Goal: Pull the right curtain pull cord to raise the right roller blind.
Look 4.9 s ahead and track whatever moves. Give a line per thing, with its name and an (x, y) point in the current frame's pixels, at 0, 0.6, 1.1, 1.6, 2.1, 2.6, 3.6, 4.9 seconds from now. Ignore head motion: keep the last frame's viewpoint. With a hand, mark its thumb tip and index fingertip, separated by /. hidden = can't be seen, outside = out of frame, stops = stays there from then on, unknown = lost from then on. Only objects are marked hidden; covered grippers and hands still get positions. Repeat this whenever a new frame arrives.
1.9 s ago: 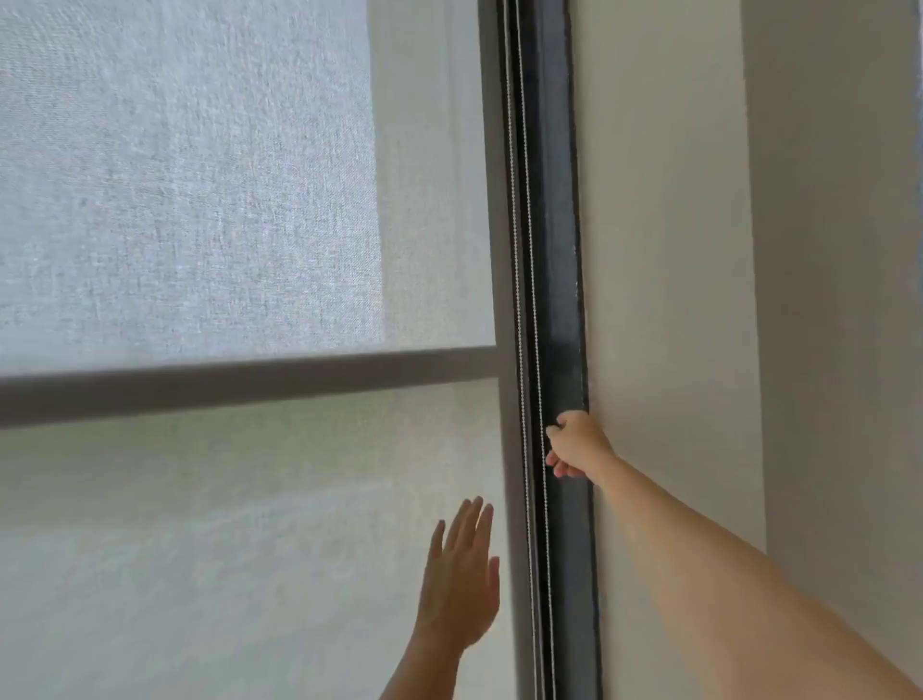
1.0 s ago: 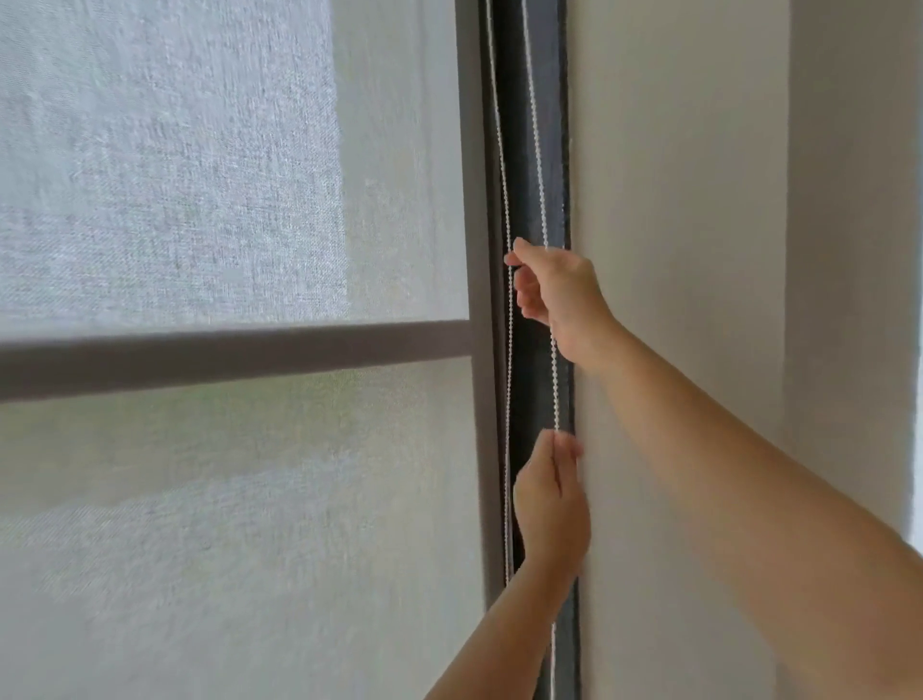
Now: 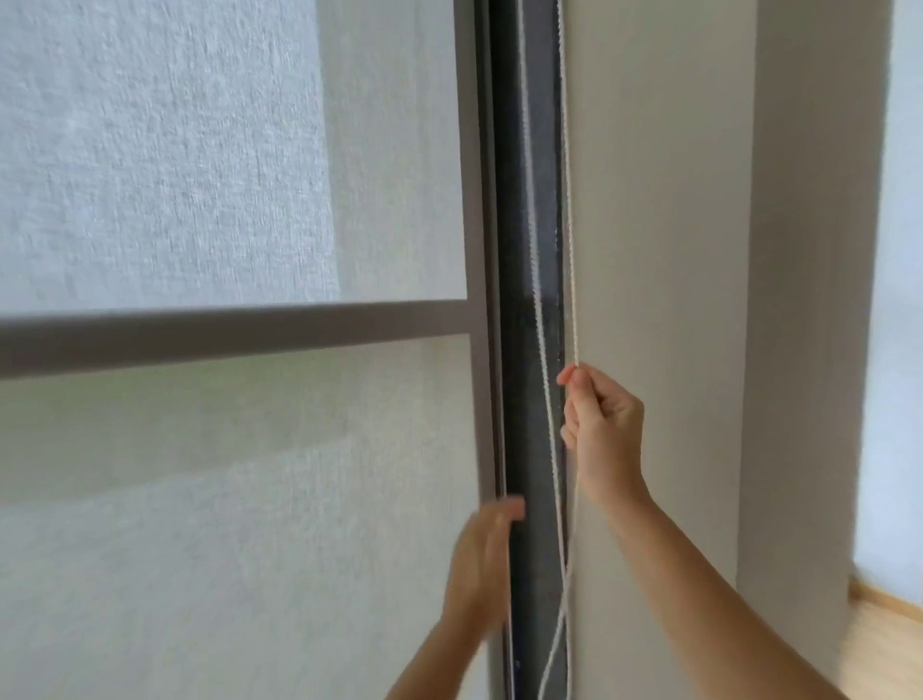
white beaded pull cord: (574, 354) (508, 375) (538, 390) (567, 415) (534, 427) (547, 411) (591, 438) (539, 455)
grey fabric roller blind: (245, 346) (269, 370) (259, 382) (252, 389) (260, 387) (246, 344) (259, 304) (253, 236)
left hand: (504, 512)/(530, 512) (509, 409)/(541, 407) (552, 665)/(575, 658) (523, 600)/(554, 587) (531, 267)/(553, 273) (540, 528)/(571, 547) (575, 537)/(596, 532) (527, 315)/(555, 315)
right hand: (576, 373)/(557, 390) (507, 674)/outside (538, 180)/(499, 180) (571, 306)/(547, 315) (540, 565)/(520, 569) (568, 264)/(538, 263) (589, 339)/(570, 352) (539, 587)/(521, 602)

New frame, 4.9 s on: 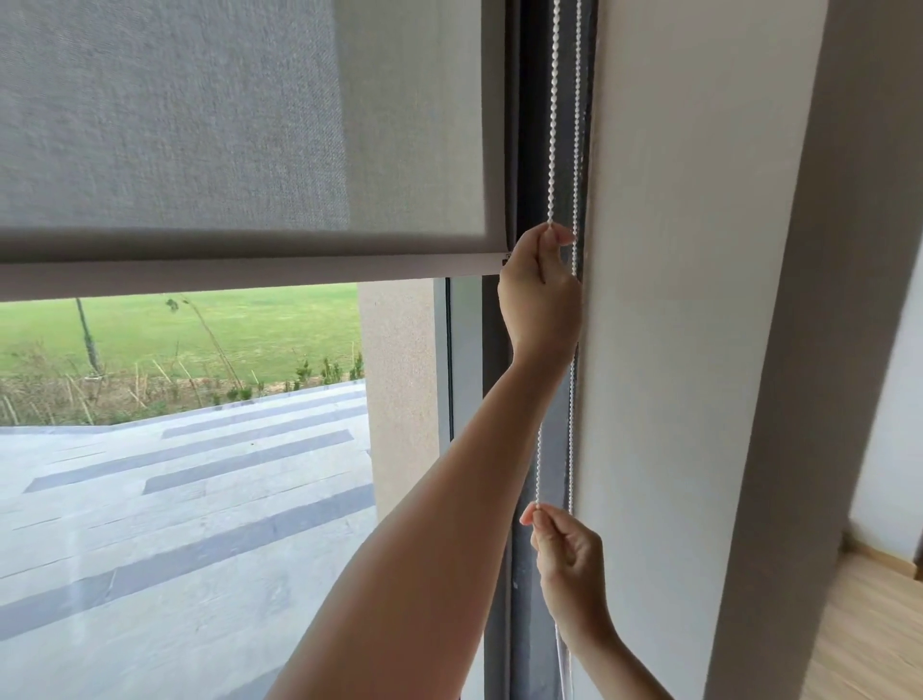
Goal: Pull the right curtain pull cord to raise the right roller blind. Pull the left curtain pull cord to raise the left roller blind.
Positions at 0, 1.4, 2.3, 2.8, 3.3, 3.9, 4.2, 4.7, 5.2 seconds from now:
white beaded pull cord: (545, 390) (550, 351) hidden hidden hidden hidden hidden hidden hidden
left hand: (542, 244)/(572, 243) (539, 256)/(505, 201) outside unknown
right hand: (537, 514)/(519, 526) (561, 456)/(596, 412) outside unknown

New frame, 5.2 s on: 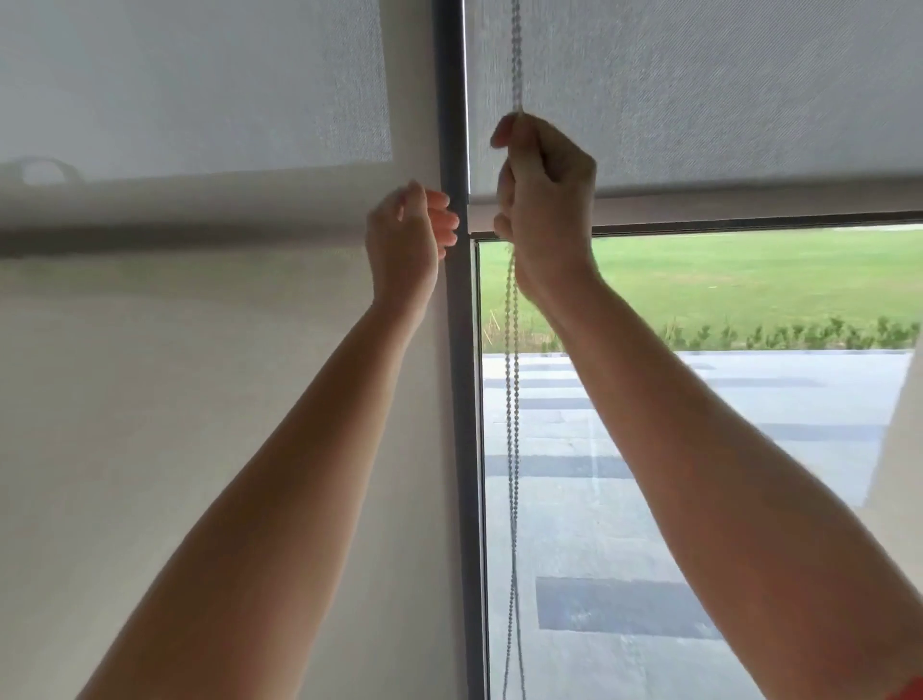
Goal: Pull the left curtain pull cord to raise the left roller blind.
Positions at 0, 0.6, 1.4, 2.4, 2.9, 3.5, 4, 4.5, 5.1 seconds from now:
white beaded pull cord: (513, 339) (517, 393) (489, 339) (498, 347) (508, 329) (545, 334) (510, 341) (520, 352) (522, 322)
grey fabric roller blind: (224, 346) (241, 331) (207, 321) (220, 272) (208, 245) (214, 216) (216, 193) (218, 156) (203, 129)
left hand: (409, 188)/(446, 206) (503, 215)/(472, 202) (479, 402)/(502, 413) (502, 183)/(539, 190) (506, 374)/(530, 409) (555, 562)/(558, 586) (526, 465)/(551, 456) (525, 210)/(539, 209) (465, 252)/(493, 271)
right hand: (515, 136)/(491, 153) (524, 497)/(502, 516) (503, 207)/(478, 213) (499, 455)/(476, 459) (547, 245)/(517, 239) (546, 38)/(581, 9) (518, 201)/(499, 211) (520, 396)/(502, 412) (530, 105)/(493, 119)

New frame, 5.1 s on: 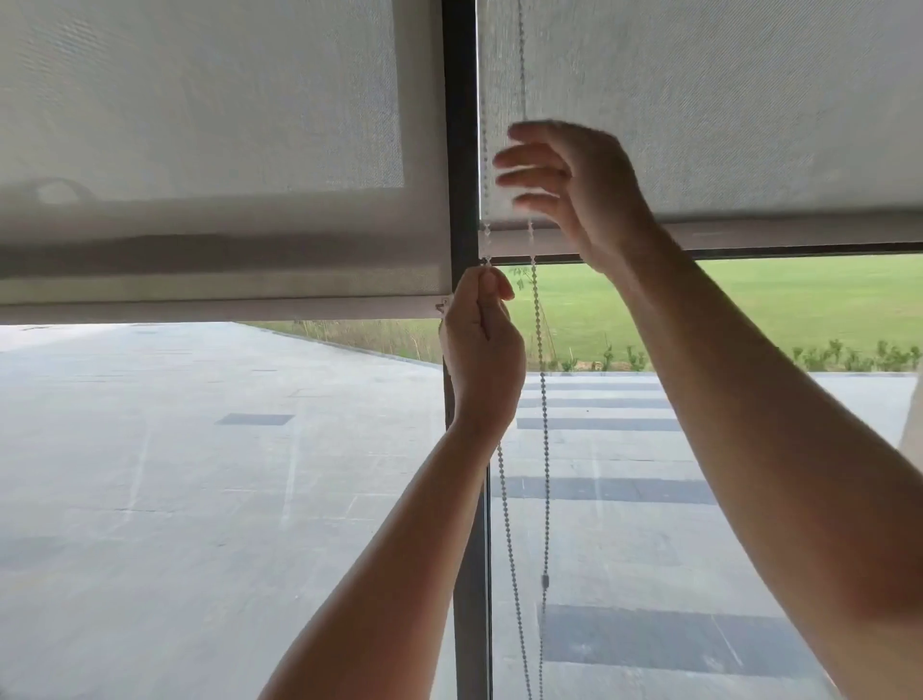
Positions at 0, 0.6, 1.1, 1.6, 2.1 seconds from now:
white beaded pull cord: (539, 354) (538, 318) (552, 341) (560, 360) (571, 363)
grey fabric roller blind: (224, 159) (226, 154) (210, 140) (195, 133) (189, 117)
left hand: (481, 280)/(508, 301) (528, 338)/(553, 364) (539, 366)/(562, 394) (544, 399)/(567, 427) (552, 416)/(579, 442)
right hand: (547, 137)/(509, 150) (531, 125)/(514, 128) (549, 159)/(533, 159) (558, 195)/(541, 197) (569, 211)/(555, 214)

